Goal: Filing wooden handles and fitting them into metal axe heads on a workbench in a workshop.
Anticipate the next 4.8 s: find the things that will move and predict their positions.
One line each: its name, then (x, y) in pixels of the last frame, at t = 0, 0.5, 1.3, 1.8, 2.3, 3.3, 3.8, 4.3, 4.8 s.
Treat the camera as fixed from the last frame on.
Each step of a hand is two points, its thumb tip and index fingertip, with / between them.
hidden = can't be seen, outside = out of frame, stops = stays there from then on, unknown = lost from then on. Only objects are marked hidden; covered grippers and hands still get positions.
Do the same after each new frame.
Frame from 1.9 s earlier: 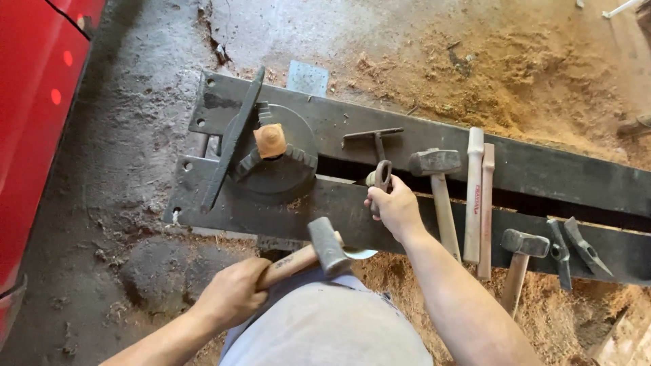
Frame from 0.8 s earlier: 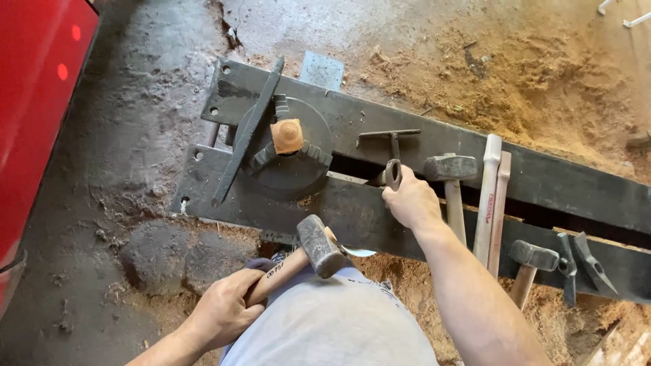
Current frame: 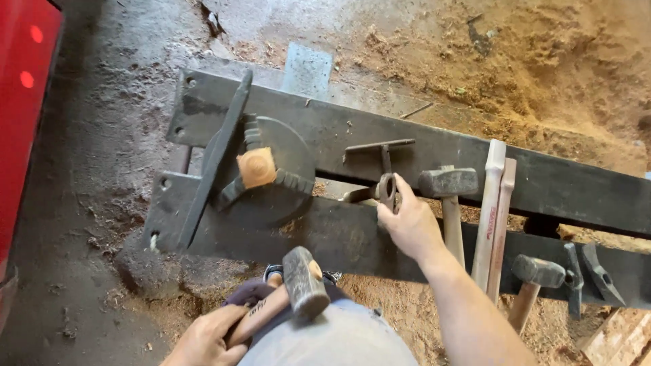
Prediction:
short sledgehammer with wooden handle: (280, 300) (296, 284) (292, 305) (295, 281) (298, 270) (299, 268) (300, 273) (332, 291) (328, 288)
T-shaped metal chuck key: (387, 164) (387, 164) (387, 164) (387, 164) (387, 164) (428, 217) (458, 340) outside (396, 364)
left hand: (241, 346)/(248, 322) (260, 328)/(268, 304) (261, 336)/(266, 325) (279, 314)/(275, 295) (283, 307)/(286, 285) (285, 308)/(287, 306) (299, 312)/(304, 311) (326, 328)/(306, 319) (318, 318)/(296, 311)
right hand: (380, 207)/(396, 176) (379, 200)/(393, 178) (383, 199)/(391, 180) (400, 185)/(399, 177) (403, 172)/(394, 170) (413, 231)/(412, 242) (450, 356)/(439, 360) outside outside

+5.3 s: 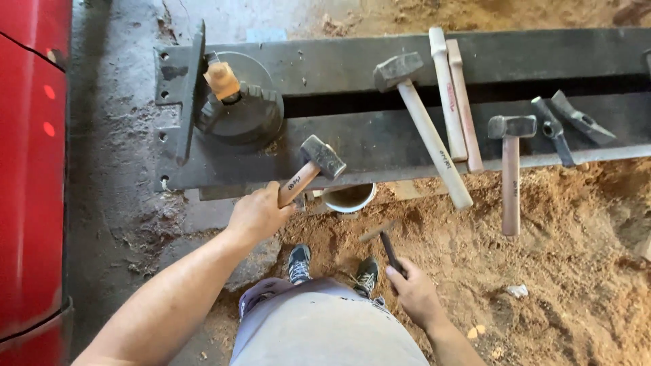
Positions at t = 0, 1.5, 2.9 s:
short sledgehammer with wooden handle: (304, 177) (291, 170) (291, 154)
T-shaped metal chuck key: (388, 248) (338, 110) (338, 110)
left hand: (295, 205)/(279, 199) (283, 180)/(287, 154) (282, 155)/(284, 143)
right hand: (386, 269)/(382, 280) (349, 258)/(345, 251) (302, 247)/(300, 242)

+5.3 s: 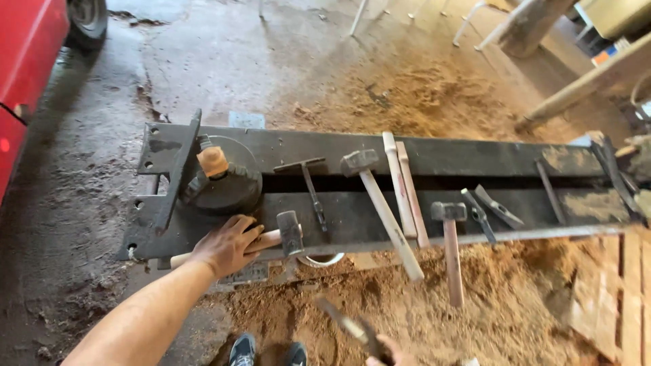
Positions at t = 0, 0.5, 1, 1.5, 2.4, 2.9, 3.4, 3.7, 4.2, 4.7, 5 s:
rusty hatchet head with loose wooden handle: (358, 331) outside (479, 244) (405, 164) (339, 168) (339, 177) (339, 179) (339, 177) (338, 174) stops
right hand: (367, 356)/(363, 340) outside (469, 277)/(451, 249) (395, 182)/(384, 173) (328, 176)/(334, 188) (330, 188)/(342, 192) (330, 194)/(342, 200) (337, 199)/(344, 185) (319, 214)/(325, 209) (315, 207)/(326, 206) (338, 176)/(350, 174)

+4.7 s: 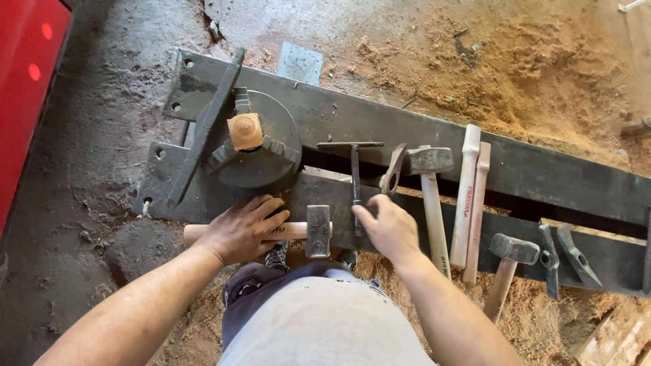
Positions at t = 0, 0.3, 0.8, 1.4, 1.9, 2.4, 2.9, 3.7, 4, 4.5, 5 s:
right hand: (353, 209)/(366, 207) (392, 181)/(407, 176) (384, 172)/(391, 183) (391, 174)/(396, 181) (391, 174)/(396, 184) (387, 186)/(407, 176) (387, 179)/(402, 187) (396, 187)/(411, 186) (396, 187)/(410, 181) (407, 189)/(417, 184) (345, 192)/(360, 186)

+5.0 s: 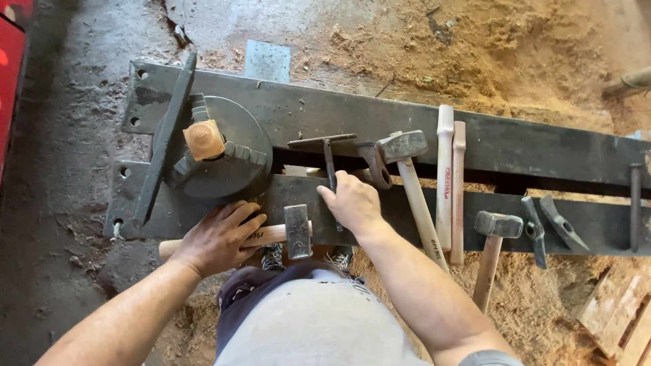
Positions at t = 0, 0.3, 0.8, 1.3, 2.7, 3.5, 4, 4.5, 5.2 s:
short sledgehammer with wooden handle: (267, 235) (267, 235) (266, 234) (264, 233) (264, 233) (282, 242) (437, 230) (462, 225) (346, 222)
T-shaped metal chuck key: (331, 172) (327, 165) (380, 203) (414, 205) (414, 204) (404, 204) (391, 213) (392, 210) (392, 198)
left hand: (253, 249)/(260, 223) (257, 247)/(259, 224) (255, 247)/(263, 223) (253, 248)/(262, 224) (254, 247)/(264, 226) (277, 265)/(275, 253) (469, 273)/(447, 260) (501, 272)/(479, 253) (365, 257)/(362, 240)
right hand: (321, 189)/(337, 180) (332, 187)/(337, 179) (376, 232)/(374, 215) (416, 234)/(412, 217) (413, 225)/(399, 219) (405, 224)/(395, 232) (398, 225)/(397, 215) (400, 224)/(400, 213) (400, 223)/(389, 224)

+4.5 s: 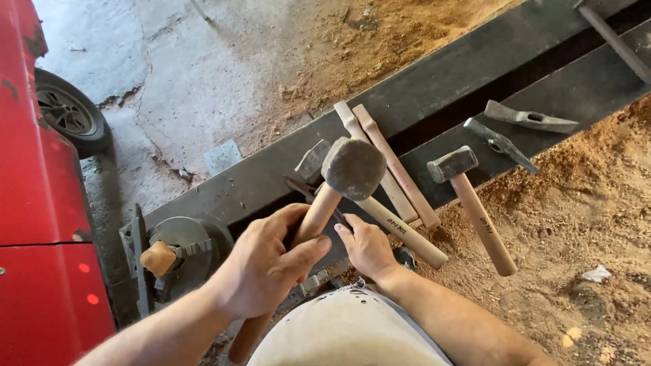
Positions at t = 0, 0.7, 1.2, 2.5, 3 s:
short sledgehammer with wooden handle: (319, 211) (257, 260) (271, 277) (278, 270) (292, 264)
T-shaped metal chuck key: (338, 216) (332, 206) (331, 208) (322, 236) (320, 236)
left hand: (324, 241)/(326, 231) (258, 284)/(267, 268) (265, 305)/(260, 296) (273, 310)/(259, 276) (305, 219)/(297, 195)
right hand: (337, 226)/(345, 214) (339, 225)/(339, 229) (334, 226)/(340, 220) (338, 253)/(334, 240) (354, 248)/(347, 235)

